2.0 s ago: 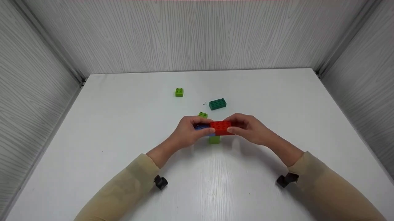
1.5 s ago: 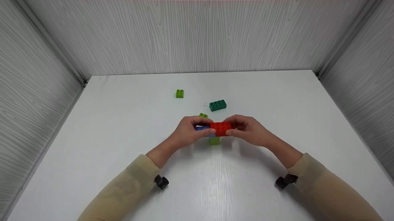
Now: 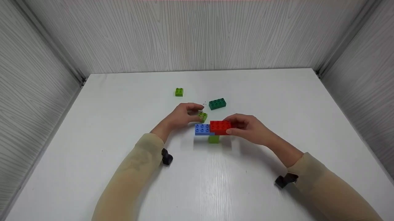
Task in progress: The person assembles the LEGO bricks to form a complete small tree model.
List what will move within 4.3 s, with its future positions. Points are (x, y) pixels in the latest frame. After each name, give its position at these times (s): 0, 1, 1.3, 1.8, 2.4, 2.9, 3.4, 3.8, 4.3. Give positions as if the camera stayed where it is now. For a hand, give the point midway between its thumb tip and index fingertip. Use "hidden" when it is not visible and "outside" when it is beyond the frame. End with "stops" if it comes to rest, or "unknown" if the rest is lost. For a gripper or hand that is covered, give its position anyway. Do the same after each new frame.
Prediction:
small lime green square brick: (203, 117) (200, 111) (199, 113) (205, 122) (205, 125) stops
left hand: (201, 110) (199, 108) (198, 110) (204, 119) (205, 121) stops

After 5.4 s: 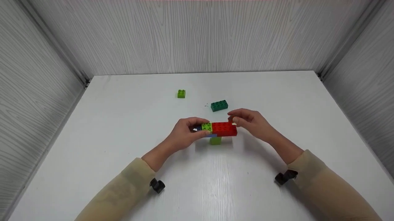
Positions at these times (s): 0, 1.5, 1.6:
right hand: (227, 114) (221, 100) (222, 100)

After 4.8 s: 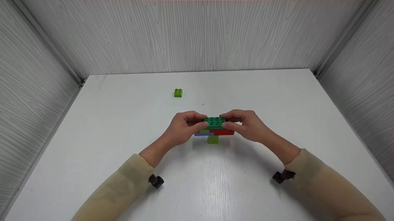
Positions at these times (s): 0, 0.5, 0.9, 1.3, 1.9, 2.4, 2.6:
left hand: (205, 119) (205, 119) (205, 120) (205, 120) (199, 109) (177, 80) (176, 79)

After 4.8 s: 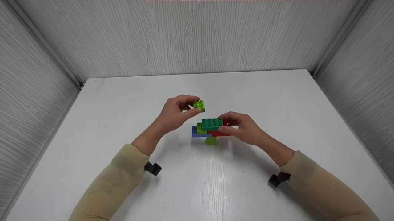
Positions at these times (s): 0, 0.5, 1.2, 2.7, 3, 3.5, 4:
red, blue and green LEGO tree assembly: (212, 133) (212, 133) (212, 133) (211, 133) (211, 133) (211, 130) (211, 123)
small lime green square brick: (200, 129) (200, 129) (200, 129) (200, 129) (200, 129) (201, 125) (201, 117)
dark green rectangular brick: (212, 125) (213, 125) (214, 128) (212, 127) (212, 127) (212, 121) (211, 112)
small lime green square brick: (199, 106) (209, 115) (212, 120) (212, 120) (212, 120) (212, 114) (211, 106)
left hand: (198, 102) (208, 112) (212, 118) (200, 117) (193, 124) (194, 125) (194, 121)
right hand: (215, 122) (215, 122) (215, 122) (224, 124) (225, 126) (226, 124) (224, 121)

